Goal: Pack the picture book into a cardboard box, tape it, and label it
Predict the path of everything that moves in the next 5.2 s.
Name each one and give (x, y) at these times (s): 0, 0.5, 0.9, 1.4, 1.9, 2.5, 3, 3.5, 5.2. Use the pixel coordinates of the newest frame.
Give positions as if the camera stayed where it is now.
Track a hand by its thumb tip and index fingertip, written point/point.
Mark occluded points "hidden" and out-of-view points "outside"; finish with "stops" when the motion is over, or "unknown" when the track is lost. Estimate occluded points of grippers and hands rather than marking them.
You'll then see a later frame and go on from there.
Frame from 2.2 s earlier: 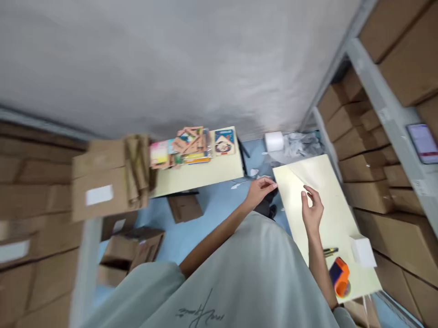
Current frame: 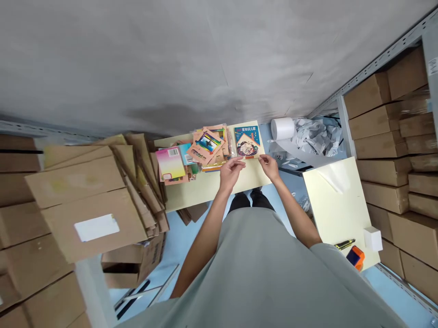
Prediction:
blue picture book: (247, 142) (246, 141) (255, 149) (307, 191) (350, 225) (383, 234) (401, 228) (401, 221) (386, 222)
left hand: (244, 164)/(243, 158) (250, 147)/(243, 142) (256, 152)/(251, 156) (298, 192)/(296, 187) (350, 225)/(339, 213) (389, 236)/(372, 222) (404, 223)/(385, 213) (403, 215)/(387, 206) (383, 219)/(375, 217)
right hand: (257, 155)/(258, 157) (255, 150)/(257, 148) (263, 154)/(265, 155) (313, 203)/(311, 198) (357, 243)/(345, 233) (391, 253)/(377, 242) (408, 248)/(393, 240) (408, 240)/(393, 233) (393, 233)/(393, 228)

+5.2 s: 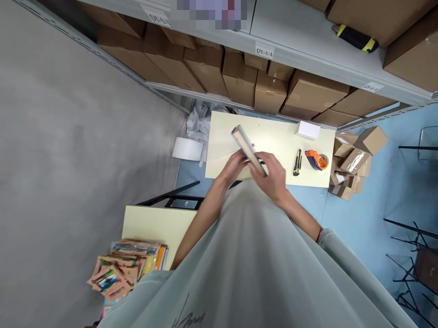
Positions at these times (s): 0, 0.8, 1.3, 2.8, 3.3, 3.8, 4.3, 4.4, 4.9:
blue picture book: (249, 151) (263, 142) (262, 155) (277, 159) (282, 160) (277, 161) (262, 154) (254, 152) (243, 157)
left hand: (248, 150)/(252, 149) (268, 167)/(263, 154) (251, 168)/(254, 160) (256, 158)/(254, 151) (263, 161)/(261, 153) (244, 159)/(251, 147) (239, 162)/(240, 145) (239, 162)/(240, 149) (230, 158)/(227, 148)
right hand: (249, 164)/(251, 155) (268, 150)/(269, 152) (275, 157)/(268, 155) (288, 163)/(285, 159) (294, 163)/(290, 158) (287, 165)/(282, 156) (262, 166)/(263, 158) (257, 168)/(255, 161) (251, 161)/(253, 153)

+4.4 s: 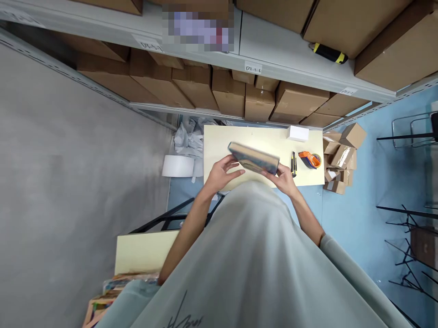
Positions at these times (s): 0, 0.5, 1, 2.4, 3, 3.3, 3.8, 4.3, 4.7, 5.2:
blue picture book: (254, 159) (244, 164) (234, 153) (220, 141) stops
bubble wrap sheet: (216, 151) (216, 151) (216, 151) (228, 169) (238, 166) (243, 166) (253, 162) (251, 164) (246, 164) (246, 164)
left hand: (243, 170)/(242, 158) (234, 167)/(229, 158) (222, 166)/(219, 158) (225, 183)/(231, 180) (242, 181)/(241, 165) (241, 177)/(240, 166) (250, 178)/(250, 165) (231, 176)/(225, 167) (222, 170)/(221, 164) (217, 141)/(213, 140)
right hand: (262, 172)/(258, 166) (255, 167)/(255, 160) (234, 147)/(237, 150) (254, 155)/(240, 166) (260, 167)/(258, 172) (272, 168)/(268, 173) (288, 164)/(286, 169) (275, 167)/(276, 159) (251, 170)/(252, 164) (226, 149)/(225, 143)

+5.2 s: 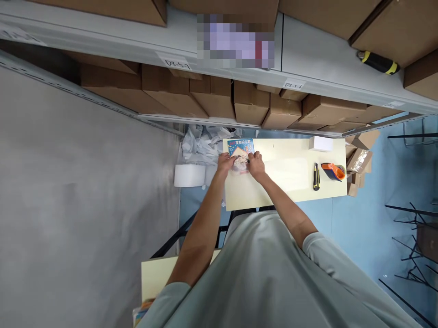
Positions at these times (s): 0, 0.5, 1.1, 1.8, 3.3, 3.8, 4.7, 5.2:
blue picture book: (240, 156) (246, 153) (282, 163) (286, 170) (289, 171) (288, 172) (269, 173) (265, 172)
bubble wrap sheet: (267, 178) (267, 178) (267, 178) (267, 178) (267, 178) (274, 172) (265, 173) (261, 172)
left hand: (240, 155)/(235, 153) (246, 152)/(239, 147) (280, 165)/(271, 159) (282, 175)/(278, 166) (279, 181)/(279, 171) (284, 181)/(286, 175) (262, 178)/(260, 175) unknown
right hand: (249, 163)/(247, 156) (250, 164)/(251, 157) (305, 166)/(294, 166) (297, 175)/(295, 170) (297, 173)/(301, 173) (290, 176)/(295, 173) (279, 177)/(280, 175) (273, 173)/(275, 173)

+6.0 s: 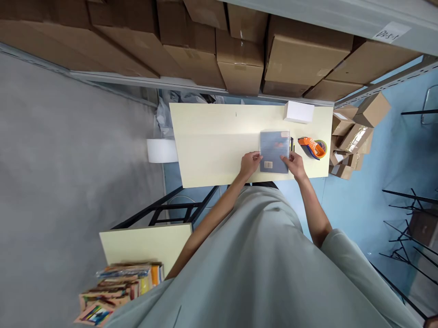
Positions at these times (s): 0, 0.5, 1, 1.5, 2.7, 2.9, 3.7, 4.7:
blue picture book: (274, 152) (271, 151) (251, 152) (250, 152) (273, 154) (269, 153) (249, 154) (274, 157)
bubble wrap sheet: (271, 152) (268, 152) (249, 151) (248, 152) (270, 153) (266, 152) (248, 153) (272, 155)
right hand: (279, 156)/(282, 157) (273, 157)/(276, 156) (240, 158)/(245, 153) (260, 157)/(263, 156) (277, 160)/(283, 159) (267, 161)/(273, 160) (257, 155)/(263, 156) (277, 159)/(287, 159)

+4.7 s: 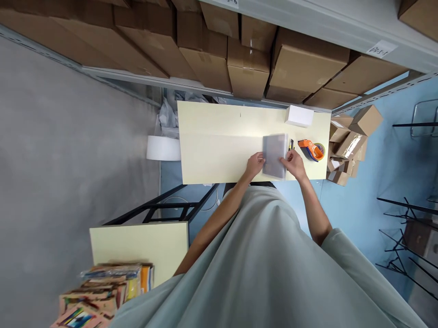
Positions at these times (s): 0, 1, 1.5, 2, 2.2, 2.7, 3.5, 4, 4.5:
blue picture book: (275, 156) (246, 157) stops
bubble wrap sheet: (272, 156) (245, 157) stops
black and yellow utility knife: (292, 146) (292, 146) (281, 157) (211, 141) (199, 143) (183, 140) (186, 143) (200, 156) (211, 180)
left hand: (263, 160)/(265, 153) (235, 156)/(236, 150) (225, 158)/(229, 153) (216, 141)/(220, 134) (221, 142)/(224, 136) (221, 139)/(225, 140) (226, 140)/(226, 141) stops
right hand: (278, 158)/(287, 158) (285, 154)/(288, 152) (282, 158)/(285, 157) (240, 154)/(244, 149) (234, 156)/(238, 150) (230, 152)/(235, 149) (235, 156)/(234, 152) (236, 164)/(235, 161) (240, 186)/(238, 182)

